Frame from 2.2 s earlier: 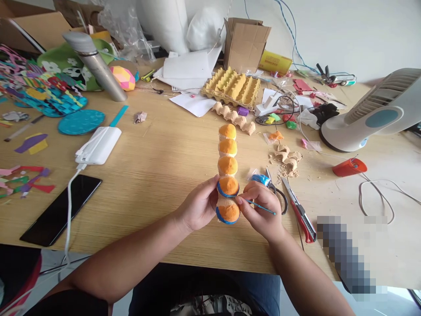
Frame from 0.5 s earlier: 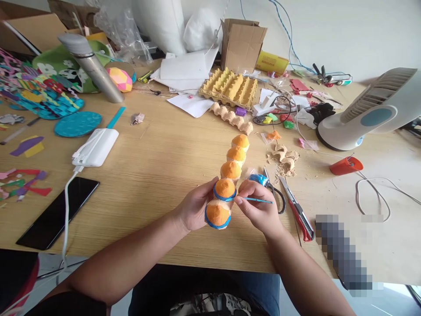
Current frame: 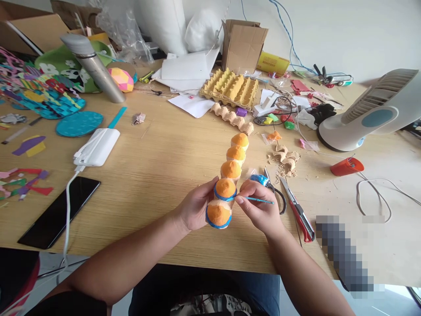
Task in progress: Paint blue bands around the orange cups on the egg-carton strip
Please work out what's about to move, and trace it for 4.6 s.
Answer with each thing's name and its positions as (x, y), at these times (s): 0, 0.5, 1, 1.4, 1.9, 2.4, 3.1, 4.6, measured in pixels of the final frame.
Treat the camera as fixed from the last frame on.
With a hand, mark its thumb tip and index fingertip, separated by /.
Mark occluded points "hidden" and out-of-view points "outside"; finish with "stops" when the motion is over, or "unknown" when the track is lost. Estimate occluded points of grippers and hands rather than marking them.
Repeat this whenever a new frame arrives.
thin blue brush-like tool: (255, 199) (253, 195) (253, 195) (252, 195) (253, 196) (257, 197) (254, 197) (255, 208)
left hand: (221, 176)/(228, 182) (219, 174)/(226, 173) (218, 173)/(225, 172) (218, 174)/(225, 175) (217, 174)/(226, 173) (218, 174)/(224, 177) (222, 178)/(228, 192) (220, 176)/(225, 181)

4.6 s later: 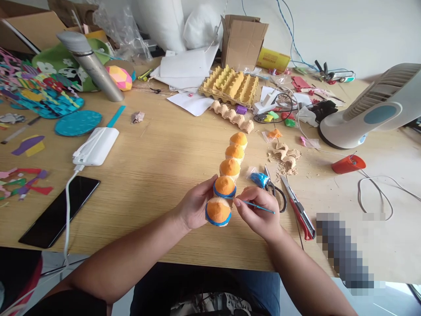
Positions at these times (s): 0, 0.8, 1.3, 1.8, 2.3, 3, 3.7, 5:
thin blue brush-like tool: (255, 206) (258, 209) (257, 206) (256, 202) (253, 203) (251, 202) (249, 203) (253, 198)
left hand: (219, 174)/(224, 180) (220, 176)/(226, 182) (220, 174)/(227, 183) (219, 174)/(229, 183) (219, 174)/(224, 182) (222, 176)/(224, 188) (223, 178)/(224, 191) (228, 184)/(219, 202)

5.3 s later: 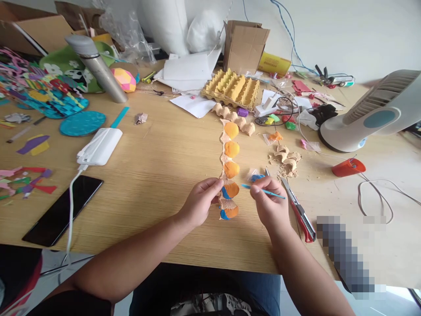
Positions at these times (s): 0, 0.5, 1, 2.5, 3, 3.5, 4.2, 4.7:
thin blue brush-like tool: (264, 191) (261, 193) (253, 198) (252, 198) (258, 197) stops
left hand: (225, 179)/(223, 192) (220, 171)/(227, 183) (219, 172)/(233, 187) (217, 171)/(229, 184) (226, 187)/(230, 191) (226, 189)/(229, 193) (222, 183)/(229, 188) (220, 180)/(229, 187)
right hand: (251, 184)/(255, 193) (246, 180)/(240, 191) (237, 195)/(233, 195) (236, 196)/(231, 191) (242, 192)/(237, 187) (243, 195)/(235, 190) stops

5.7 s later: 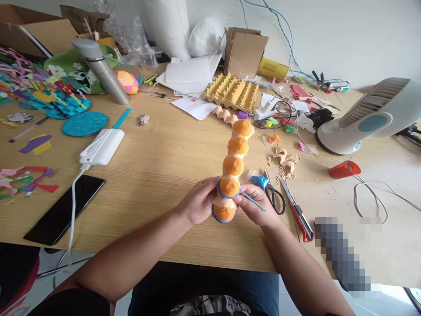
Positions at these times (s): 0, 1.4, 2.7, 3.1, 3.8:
orange egg-carton strip with blue bands: (233, 169) (234, 168) (233, 170) (232, 169) (214, 156)
right hand: (234, 198)/(230, 197) (238, 194)/(234, 191) (240, 191)/(235, 192) (240, 190)/(234, 189) (232, 199)/(228, 196)

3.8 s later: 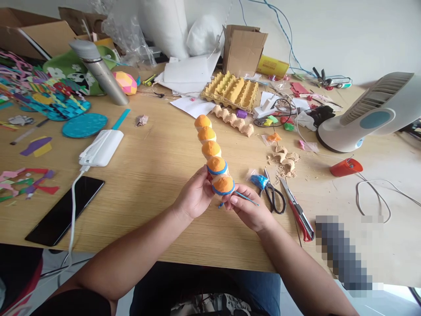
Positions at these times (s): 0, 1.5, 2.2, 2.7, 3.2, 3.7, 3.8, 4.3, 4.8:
orange egg-carton strip with blue bands: (212, 155) (245, 173) (265, 167) (264, 165) (267, 164) (265, 165) (263, 166) stops
thin blue brush-like tool: (245, 198) (268, 187) hidden hidden hidden hidden hidden hidden hidden
left hand: (210, 161)/(222, 172) (222, 173)/(231, 186) (223, 205)/(224, 207) (209, 185)/(212, 188) (221, 217)/(219, 188) (226, 207)/(221, 181) (227, 199)/(218, 175) (233, 226)/(234, 194) (217, 272)/(234, 239)
right hand: (230, 199)/(227, 196) (255, 174)/(251, 175) (273, 167)/(260, 165) (270, 166)/(265, 166) (275, 165)/(265, 168) (272, 166)/(264, 166) (272, 167)/(266, 167) (270, 168)/(263, 167) (269, 168)/(263, 167)

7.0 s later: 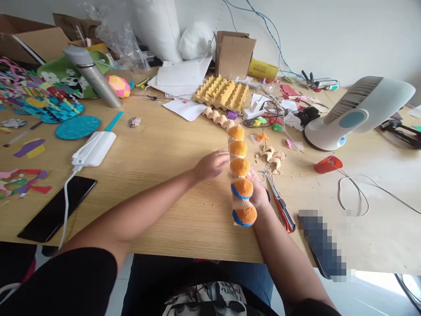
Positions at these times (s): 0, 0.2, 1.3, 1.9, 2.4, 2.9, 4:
orange egg-carton strip with blue bands: hidden (245, 166) (246, 164) (243, 165) (237, 168) (222, 175) (210, 181)
thin blue brush-like tool: hidden hidden hidden hidden hidden (243, 183) (227, 187)

